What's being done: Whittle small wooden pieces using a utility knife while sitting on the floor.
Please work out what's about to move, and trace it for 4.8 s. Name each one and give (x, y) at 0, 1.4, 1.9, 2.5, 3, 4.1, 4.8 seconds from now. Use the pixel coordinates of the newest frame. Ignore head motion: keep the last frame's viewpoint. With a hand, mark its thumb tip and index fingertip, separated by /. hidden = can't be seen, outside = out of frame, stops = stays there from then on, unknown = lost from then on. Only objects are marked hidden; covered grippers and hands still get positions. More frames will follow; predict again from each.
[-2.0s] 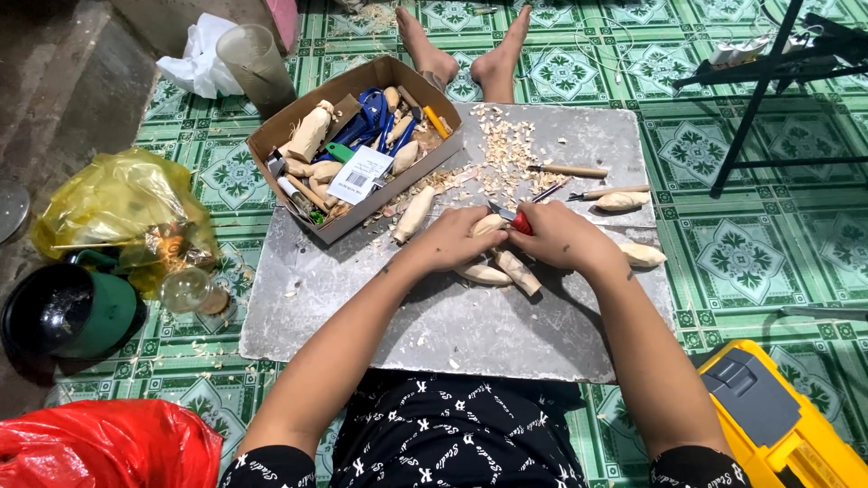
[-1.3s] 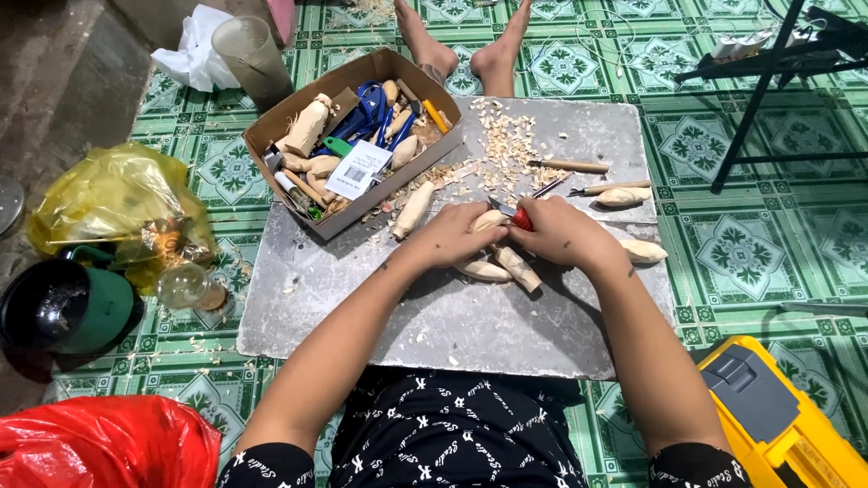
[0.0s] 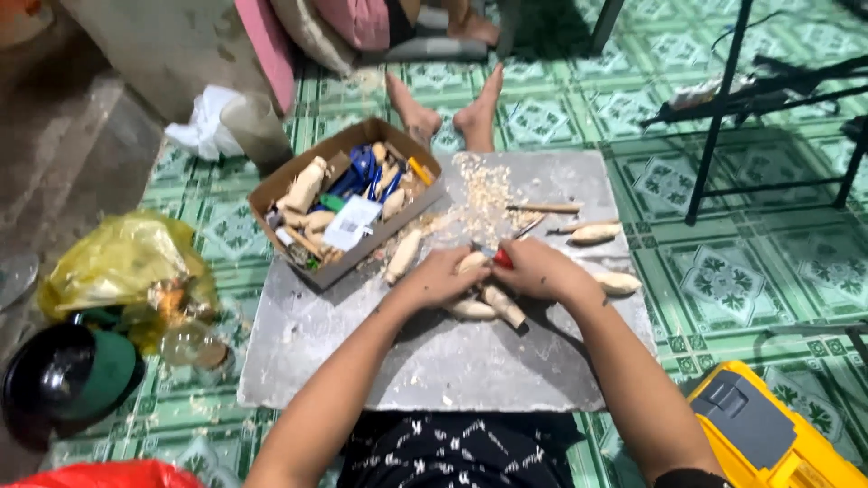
small whittled wooden piece: (472, 263) (455, 251) (454, 249) (451, 245) (457, 244) (453, 239) (450, 247)
left hand: (491, 275)/(474, 273) (487, 257)/(468, 248) (482, 249)/(471, 249) (482, 245)/(465, 253) (472, 250)/(462, 247) (483, 239)/(464, 248) (486, 253)/(467, 252)

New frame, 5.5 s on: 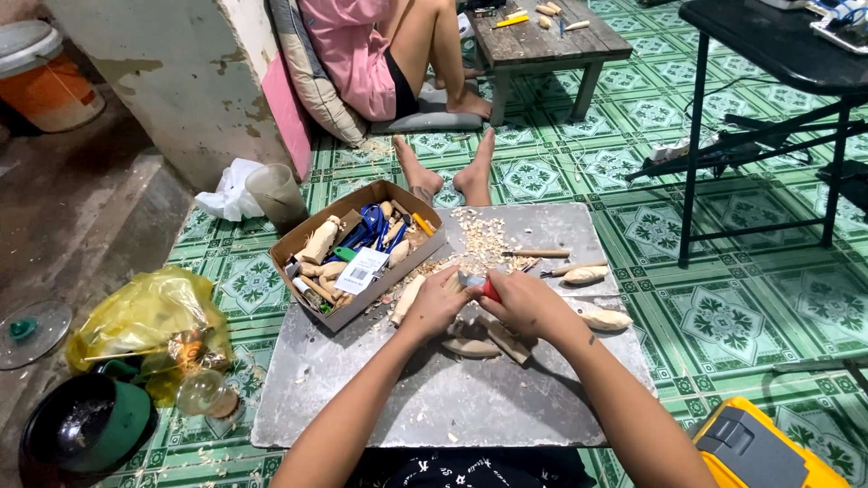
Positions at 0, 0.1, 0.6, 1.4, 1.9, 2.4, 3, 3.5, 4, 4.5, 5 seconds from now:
left hand: (485, 286)/(465, 293) (483, 283)/(462, 294) (485, 288)/(464, 290) (485, 289)/(464, 294) (483, 285)/(459, 289) (462, 280)/(464, 280) (476, 293)/(475, 283) (488, 296)/(475, 296) (482, 282)/(457, 296) (484, 292)/(476, 278) (485, 292)/(483, 290)

